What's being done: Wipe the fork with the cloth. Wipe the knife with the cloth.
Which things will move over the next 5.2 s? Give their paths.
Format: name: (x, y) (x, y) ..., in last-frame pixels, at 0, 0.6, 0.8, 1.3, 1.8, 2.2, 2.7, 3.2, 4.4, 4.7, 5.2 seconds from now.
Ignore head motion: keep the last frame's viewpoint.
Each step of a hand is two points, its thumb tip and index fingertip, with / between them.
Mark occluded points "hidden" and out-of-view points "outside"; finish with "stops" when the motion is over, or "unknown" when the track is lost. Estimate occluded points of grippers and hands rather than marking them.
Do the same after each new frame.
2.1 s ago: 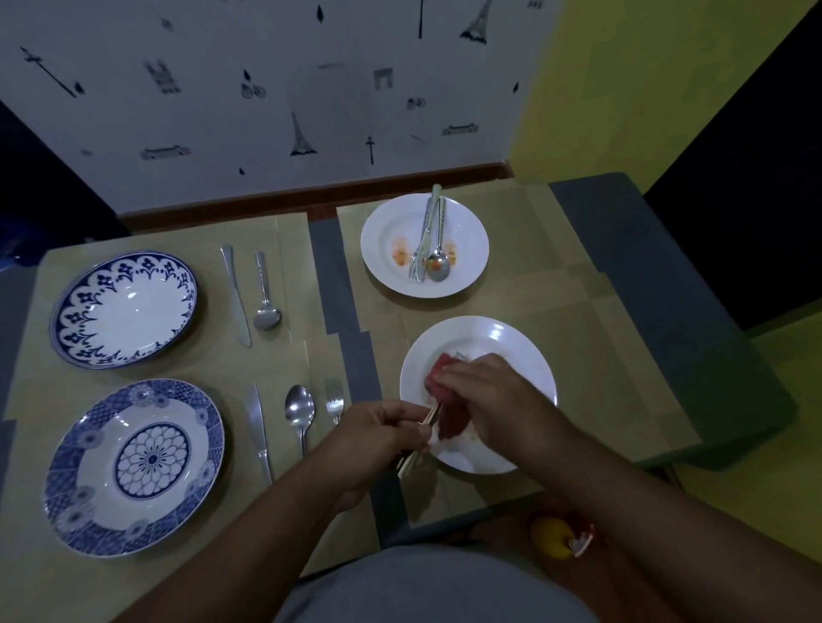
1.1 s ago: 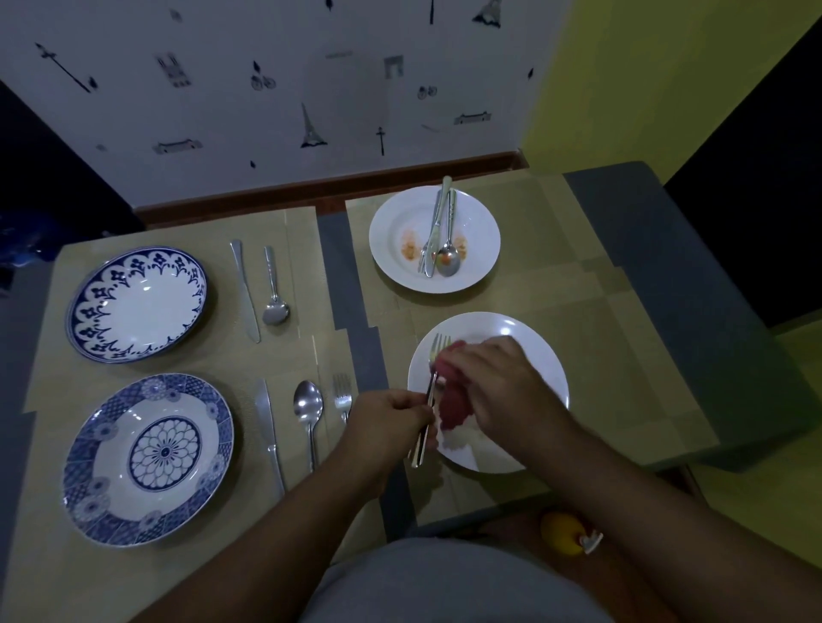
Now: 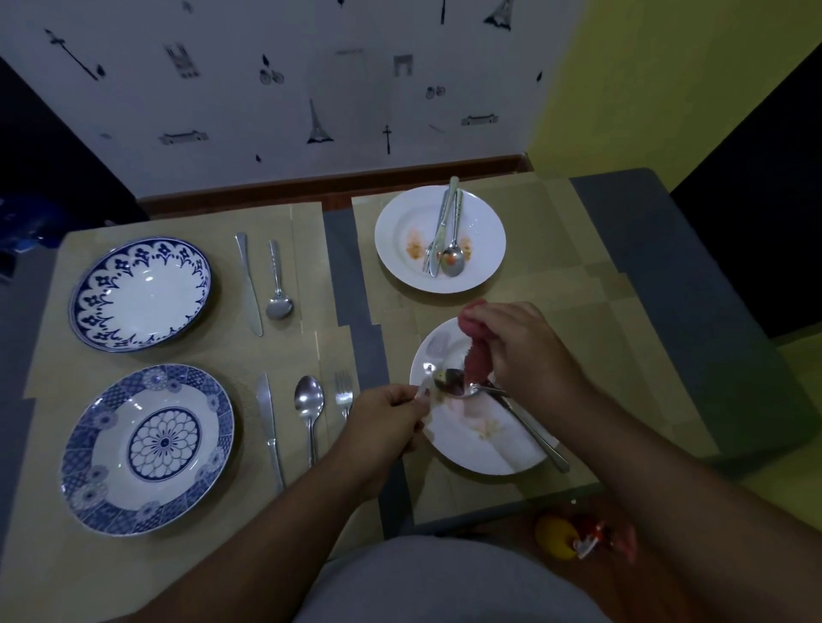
red cloth: (477, 349) (450, 378) (455, 365) (465, 360) (461, 365) (455, 369) (433, 378) (383, 341) (365, 319) (389, 330) (463, 399)
silver fork: (423, 401) (428, 424) (431, 422) (428, 417) (409, 393) (399, 388) (352, 376) (319, 310) (311, 277) stops
left hand: (425, 399)/(437, 400) (436, 415)/(446, 406) (440, 420)/(447, 409) (432, 418)/(442, 407) (401, 373)/(428, 372) (419, 398)/(406, 395) (355, 361)/(359, 360) (316, 297)/(315, 293) (297, 258)/(300, 267) (316, 284)/(325, 289) (386, 356)/(392, 364)
right hand: (489, 335)/(469, 320) (451, 405)/(438, 386) (458, 395)/(442, 380) (476, 348)/(455, 339) (474, 351)/(453, 335) (465, 357)/(446, 336) (441, 368)/(422, 348) (394, 332)/(371, 310) (376, 312)/(357, 286) (407, 318)/(386, 293) (481, 393)/(465, 360)

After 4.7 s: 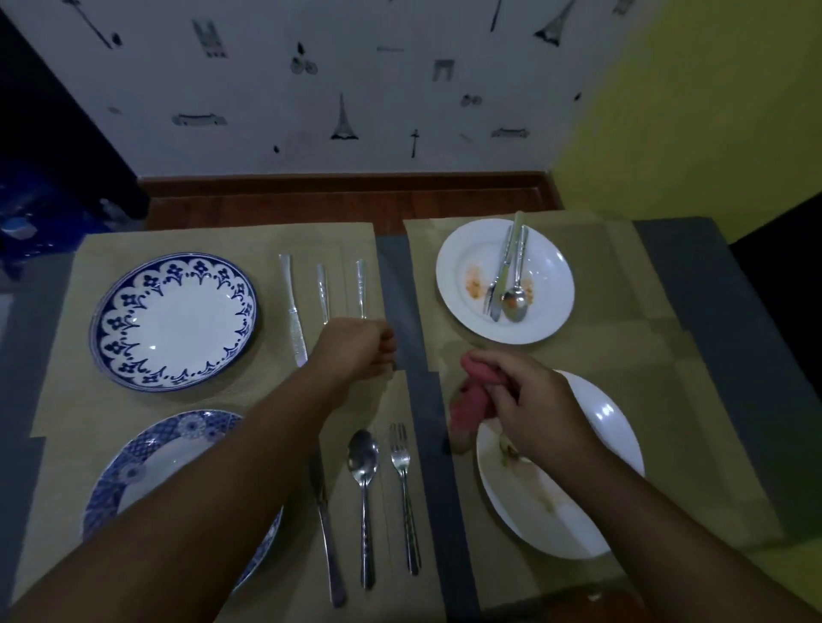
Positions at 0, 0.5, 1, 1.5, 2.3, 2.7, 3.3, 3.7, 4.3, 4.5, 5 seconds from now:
red cloth: (473, 397) (561, 490) (615, 515) (678, 488) (666, 497) (607, 505) (574, 511) (603, 443) (580, 487) (594, 450) (577, 431)
silver table knife: hidden hidden (576, 475) (630, 511) (613, 532) (614, 595) (598, 595) (588, 543) (590, 533) (597, 531) (565, 532)
left hand: (386, 332)/(399, 341) (471, 429)/(477, 438) (528, 485)/(531, 490) (606, 485)/(599, 492) (598, 528)/(598, 540) (591, 579)/(607, 596) (575, 561)/(594, 562) (562, 552)/(579, 541) (568, 533)/(579, 527) (573, 530)/(587, 523) (540, 526)/(563, 521)
right hand: (493, 385)/(471, 354) (583, 485)/(566, 446) (634, 507)/(620, 477) (676, 470)/(662, 442) (663, 487)/(657, 466) (608, 500)/(585, 476) (597, 536)/(568, 518) (607, 437)/(588, 421) (595, 511)/(572, 491) (601, 472)/(582, 454) (581, 439)/(563, 427)

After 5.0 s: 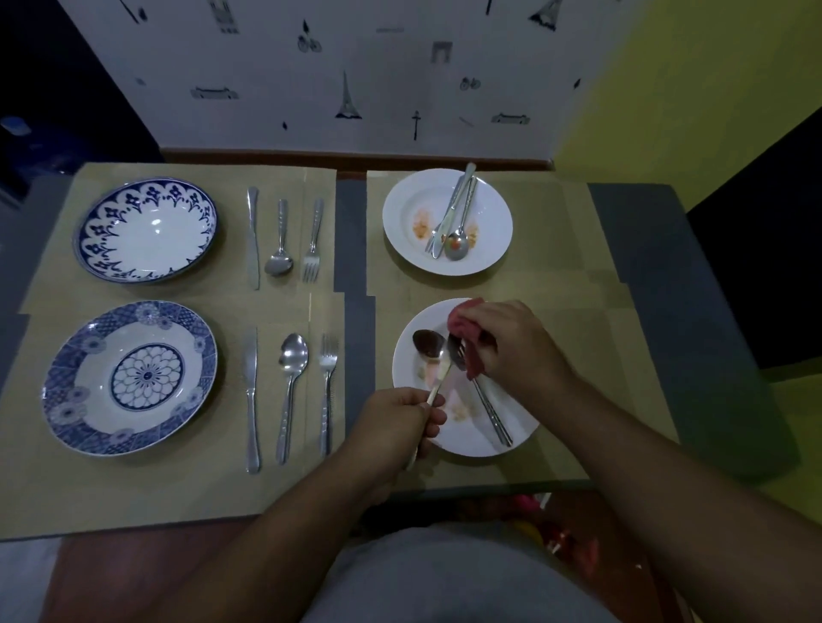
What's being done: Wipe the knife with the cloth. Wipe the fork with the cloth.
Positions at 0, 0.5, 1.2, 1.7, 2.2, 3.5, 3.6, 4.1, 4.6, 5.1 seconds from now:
red cloth: (467, 330) (477, 360) (586, 334) (653, 359) (654, 363) (559, 353) (543, 356) (530, 361) (490, 388) (493, 364)
silver table knife: (432, 401) (431, 386) (566, 400) (606, 380) (587, 385) (574, 389) stops
silver fork: (482, 393) (482, 393) (482, 393) (482, 393) (482, 393) (482, 393) (482, 393) (480, 396) (472, 419) (482, 425)
left hand: (423, 407)/(444, 405) (430, 392)/(442, 395) (569, 403)/(575, 397) (612, 387)/(619, 379) (588, 394)/(589, 383) (500, 387)/(480, 370) (488, 386)/(472, 377) (485, 386)/(462, 377) (475, 408)/(479, 401) (487, 403)/(499, 389)
right hand: (471, 339)/(455, 325) (485, 362)/(464, 340) (592, 332)/(576, 318) (656, 351)/(643, 327) (656, 361)/(643, 334) (572, 381)/(551, 342) (558, 384)/(534, 347) (546, 384)/(516, 345) (506, 404)/(480, 370) (509, 385)/(487, 355)

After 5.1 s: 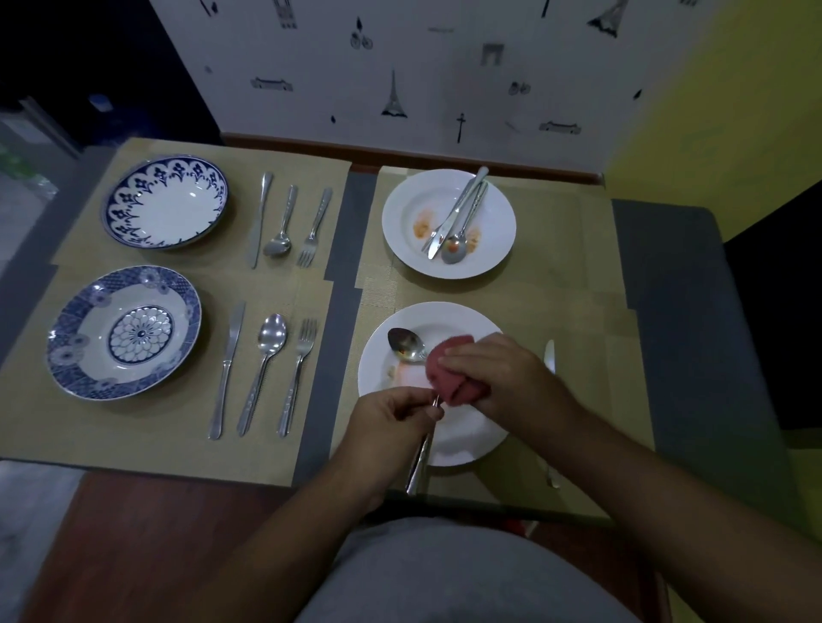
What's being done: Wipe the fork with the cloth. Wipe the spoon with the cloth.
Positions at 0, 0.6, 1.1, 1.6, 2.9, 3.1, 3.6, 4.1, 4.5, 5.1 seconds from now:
red cloth: (451, 371) (466, 361) (448, 377) (475, 350) (664, 405) (681, 416) (681, 416) (617, 392) (528, 371) (504, 367)
silver fork: (428, 432) (415, 398) (423, 400) (425, 398) (612, 412) (628, 413) (633, 418) (601, 405) stops
silver spoon: (428, 360) (428, 360) (428, 360) (428, 360) (428, 360) (428, 360) (428, 360) (428, 360) (428, 360) (448, 368)
left hand: (436, 410)/(449, 397) (418, 386)/(430, 382) (428, 394)/(447, 386) (433, 394)/(440, 380) (611, 408)/(616, 407) (626, 413)/(630, 416) (633, 417)/(642, 415) (561, 389)/(549, 377) (459, 386)/(459, 392) (458, 382)/(464, 383)
right hand: (465, 396)/(444, 361) (467, 381)/(452, 337) (464, 395)/(438, 358) (482, 369)/(465, 321) (660, 418)/(656, 378) (674, 427)/(674, 387) (676, 428)/(676, 387) (624, 410)/(610, 363) (540, 387)/(517, 349) (514, 386)/(490, 344)

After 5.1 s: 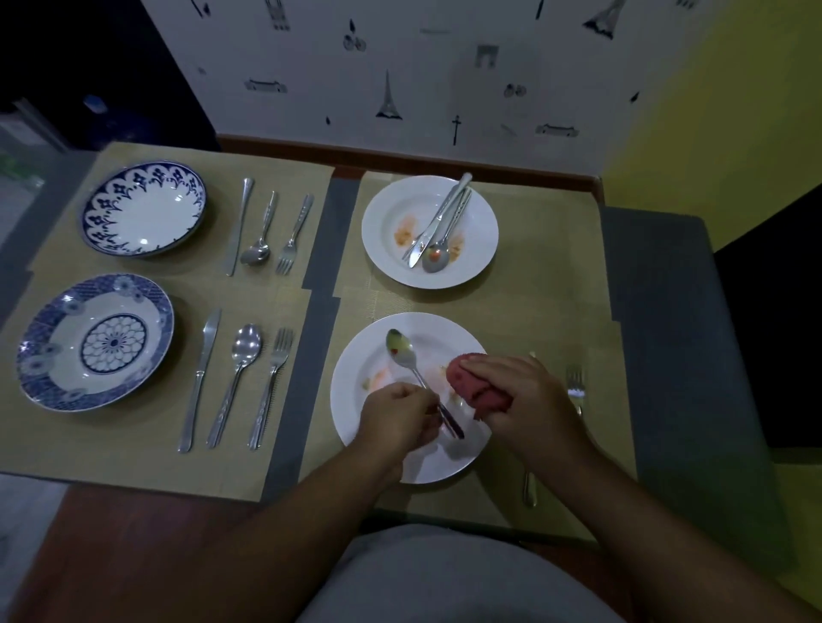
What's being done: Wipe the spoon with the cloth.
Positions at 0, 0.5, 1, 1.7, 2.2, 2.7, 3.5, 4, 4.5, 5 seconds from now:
red cloth: (474, 384) (407, 379) (383, 396) (405, 380) (391, 396) (448, 352) (537, 366) (637, 424) (631, 434) (602, 431)
silver spoon: (423, 382) (397, 413) (381, 419) (375, 403) (377, 426) (382, 400) (476, 412) (564, 420) (558, 426) (552, 416)
left hand: (430, 397)/(436, 398) (395, 430)/(403, 427) (379, 437)/(387, 433) (366, 410)/(385, 412) (370, 419)/(392, 421) (372, 414)/(392, 409) (476, 432)/(489, 426) (564, 431)/(578, 435) (558, 437)/(561, 434) (544, 422)/(546, 407)
right hand: (485, 403)/(459, 360) (417, 399)/(397, 369) (391, 407)/(374, 395) (422, 394)/(397, 356) (396, 415)/(376, 398) (462, 363)/(436, 324) (547, 390)/(527, 342) (638, 446)/(627, 393) (640, 458)/(623, 405) (611, 453)/(592, 397)

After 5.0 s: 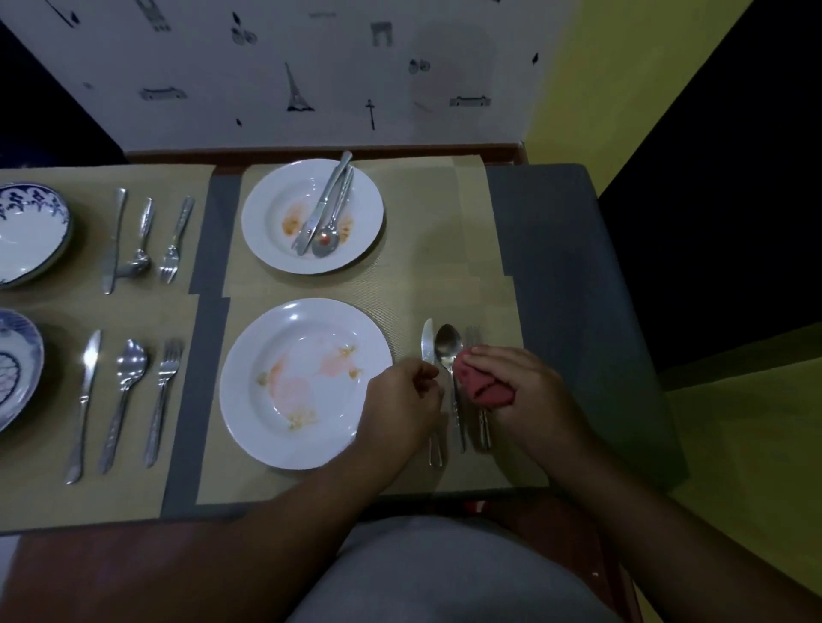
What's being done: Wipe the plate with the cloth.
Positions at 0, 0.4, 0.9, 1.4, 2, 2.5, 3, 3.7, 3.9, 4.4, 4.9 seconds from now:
red cloth: (482, 382) (338, 412) (269, 379) (250, 376) (247, 371) (244, 380) (248, 352) (298, 343) (266, 417) (256, 413) (233, 406)
white plate: (307, 383) (307, 383) (320, 384) (320, 382) (332, 378) (328, 378) (323, 372) (295, 355) (296, 369) (295, 355) (297, 354)
left hand: (430, 383)/(434, 368) (245, 369)/(231, 354) (222, 385)/(242, 378) (216, 365)/(240, 362) (212, 351)/(238, 350) (208, 353)/(238, 350) (201, 358)/(231, 356) (179, 350)/(200, 338) (183, 356)/(207, 345) (183, 343)/(206, 334) (187, 344)/(205, 345)
right hand: (495, 401)/(466, 351) (362, 423)/(317, 397) (258, 406)/(273, 384) (238, 391)/(243, 352) (240, 395)/(238, 383) (237, 404)/(231, 396) (246, 377)/(235, 371) (308, 350)/(299, 355) (285, 427)/(265, 435) (263, 417)/(247, 423) (230, 406)/(223, 398)

